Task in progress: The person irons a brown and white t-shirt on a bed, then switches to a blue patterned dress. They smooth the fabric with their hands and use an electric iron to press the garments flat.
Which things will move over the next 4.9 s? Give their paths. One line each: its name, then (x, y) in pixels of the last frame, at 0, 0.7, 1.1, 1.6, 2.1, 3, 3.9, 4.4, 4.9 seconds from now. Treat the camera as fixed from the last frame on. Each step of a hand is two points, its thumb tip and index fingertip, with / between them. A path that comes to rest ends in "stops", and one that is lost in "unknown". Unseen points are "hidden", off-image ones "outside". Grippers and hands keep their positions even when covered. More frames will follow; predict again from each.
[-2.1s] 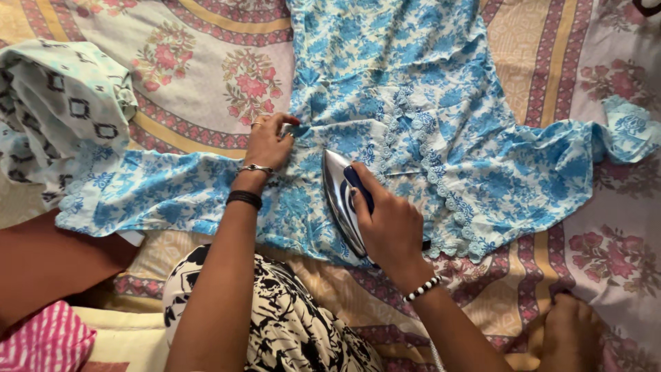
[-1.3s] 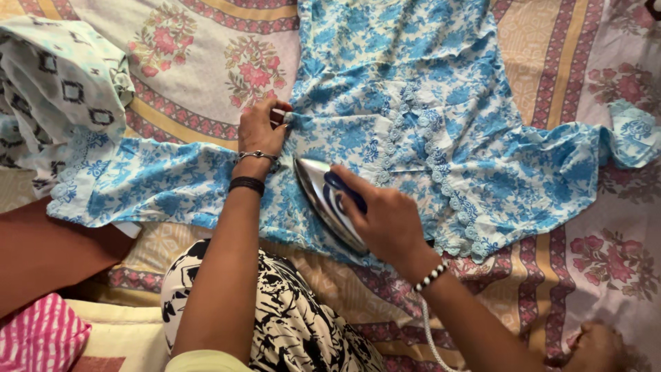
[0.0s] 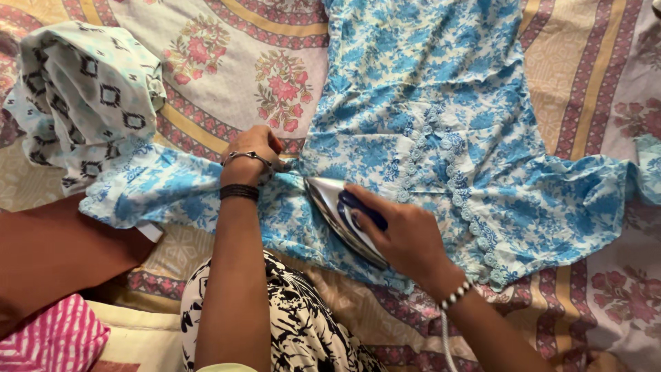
blue and silver electric iron: (347, 218) (353, 209) (341, 157) (352, 176) (363, 197) (365, 215) (368, 208) stops
left hand: (281, 166)/(278, 152) (288, 167)/(281, 144) (291, 146)/(288, 138) (286, 129)/(284, 133) (276, 129)/(275, 126) (349, 139)/(357, 140) (356, 151)/(380, 147) (358, 152)/(389, 144) (358, 151)/(385, 145)
right hand: (356, 213)/(349, 184) (357, 197)/(354, 168) (346, 137)/(347, 113) (361, 162)/(363, 136) (372, 186)/(375, 159) (367, 192)/(371, 168) (381, 145)/(378, 133) stops

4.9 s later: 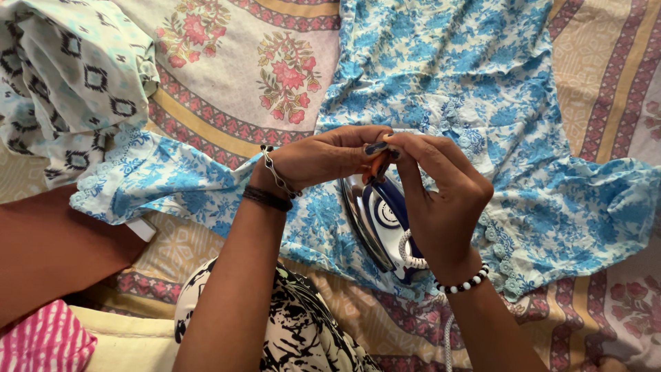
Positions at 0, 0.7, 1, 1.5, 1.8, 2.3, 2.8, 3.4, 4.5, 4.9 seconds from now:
blue and silver electric iron: (381, 219) (366, 200) (369, 157) (359, 135) (347, 188) (352, 142) (355, 142) (374, 206) (402, 311) (390, 251)
left hand: (369, 151)/(399, 144) (308, 82)/(319, 89) (302, 86)/(313, 90) (295, 94)/(282, 96) (283, 92)/(274, 100) (294, 85)/(289, 100) (337, 113)/(291, 95) (338, 127)/(291, 107) (304, 225)/(274, 172) (298, 254)/(260, 175)
right hand: (398, 145)/(395, 132) (382, 192)/(385, 165) (378, 135)/(384, 112) (368, 106)/(376, 80) (357, 179)/(357, 149) (359, 121)/(361, 97) (363, 117)/(370, 89) (382, 192)/(386, 164) (406, 311)/(387, 283) (384, 242)/(398, 231)

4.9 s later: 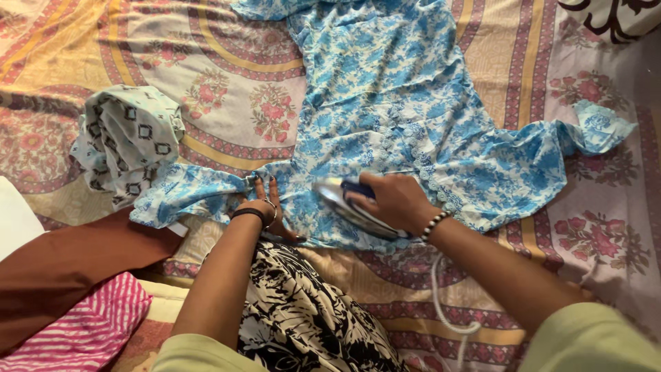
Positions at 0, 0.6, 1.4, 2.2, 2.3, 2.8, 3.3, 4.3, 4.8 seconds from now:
blue and silver electric iron: (357, 207) (356, 216) (355, 235) (333, 199) (334, 196) (341, 197) (345, 218) (387, 201) (450, 168)
left hand: (299, 235)/(267, 180) (299, 229)/(273, 177) (301, 234)/(272, 177) (298, 235)/(273, 178) (300, 236)/(274, 178) (296, 238)/(273, 180) (299, 238)/(273, 179) (326, 167)/(293, 146) (362, 189)/(351, 157)
right hand: (350, 198)/(364, 194) (351, 212)/(361, 209) (367, 228)/(371, 220) (339, 190)/(345, 186) (338, 189)/(344, 185) (344, 183)/(358, 188) (354, 211)/(363, 212) (393, 190)/(399, 187) (454, 146)/(470, 155)

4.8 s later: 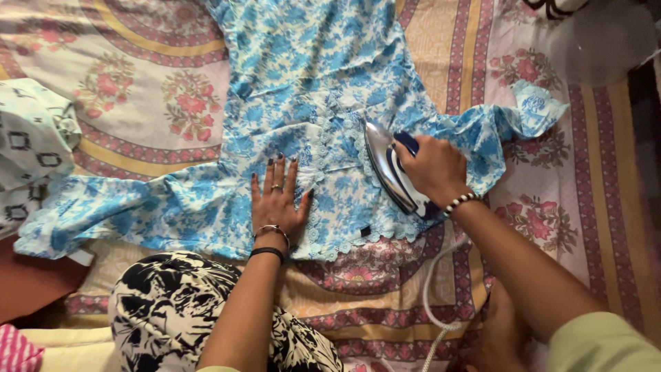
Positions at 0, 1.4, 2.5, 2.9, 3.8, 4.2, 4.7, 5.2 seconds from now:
blue and silver electric iron: (395, 168) (429, 161) (403, 153) (398, 156) (387, 156) (398, 144) (425, 147) (429, 171)
right hand: (397, 145)/(414, 153) (430, 136)/(447, 146) (404, 127)/(420, 138) (400, 131)/(416, 143) (389, 130)/(402, 154) (401, 117)/(415, 139) (432, 120)/(444, 138) (438, 147)/(447, 163)

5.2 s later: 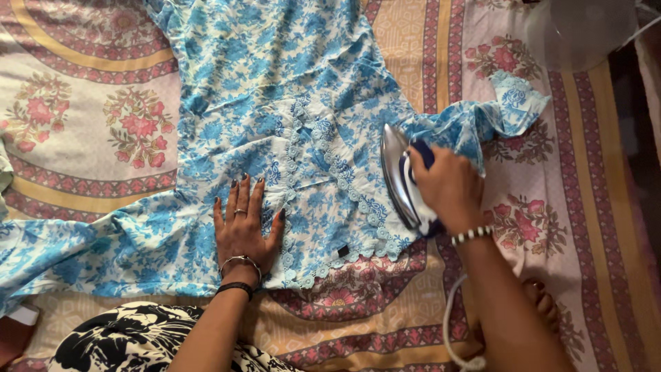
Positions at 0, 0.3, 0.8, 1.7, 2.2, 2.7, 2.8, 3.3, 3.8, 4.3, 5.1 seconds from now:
blue and silver electric iron: (407, 179) (406, 154) (377, 155) (368, 154) (365, 136) (358, 167) (356, 160) (353, 153) (356, 154) (355, 151) (348, 155)
left hand: (279, 214)/(258, 179) (277, 215)/(257, 180) (279, 216)/(258, 182) (279, 213)/(259, 178) (279, 213)/(258, 178) (277, 204)/(255, 172) (276, 202)/(253, 171) (275, 204)/(253, 172) (276, 204)/(255, 172) (277, 204)/(257, 173) (280, 206)/(254, 165)
right hand: (414, 152)/(426, 168) (405, 124)/(420, 139) (373, 124)/(383, 134) (381, 151)/(380, 118) (377, 129)/(391, 120) (370, 158)/(390, 148) (367, 151)/(387, 142) (360, 147)/(382, 140) (361, 147)/(381, 139) (360, 140)/(372, 108) (359, 138)/(358, 108)

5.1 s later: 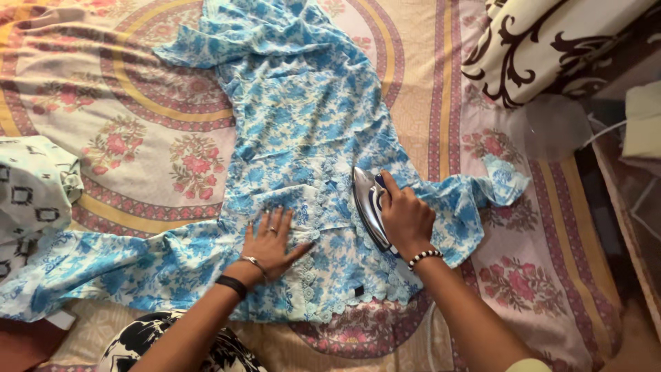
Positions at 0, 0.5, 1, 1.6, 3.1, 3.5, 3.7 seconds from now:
blue and silver electric iron: (373, 208) (370, 206) (368, 203) (368, 215) (368, 202) (372, 227) (369, 197)
left hand: (309, 246)/(288, 210) (279, 214)/(264, 189) (267, 203)/(243, 190) (265, 203)/(253, 192) (282, 197)/(259, 190) (234, 183)/(244, 188) (238, 185)/(246, 192)
right hand: (384, 194)/(384, 172) (378, 191)/(381, 169) (378, 188)/(382, 169) (378, 198)/(383, 176) (380, 181)/(385, 163) (381, 213)/(383, 189) (378, 181)/(382, 164)

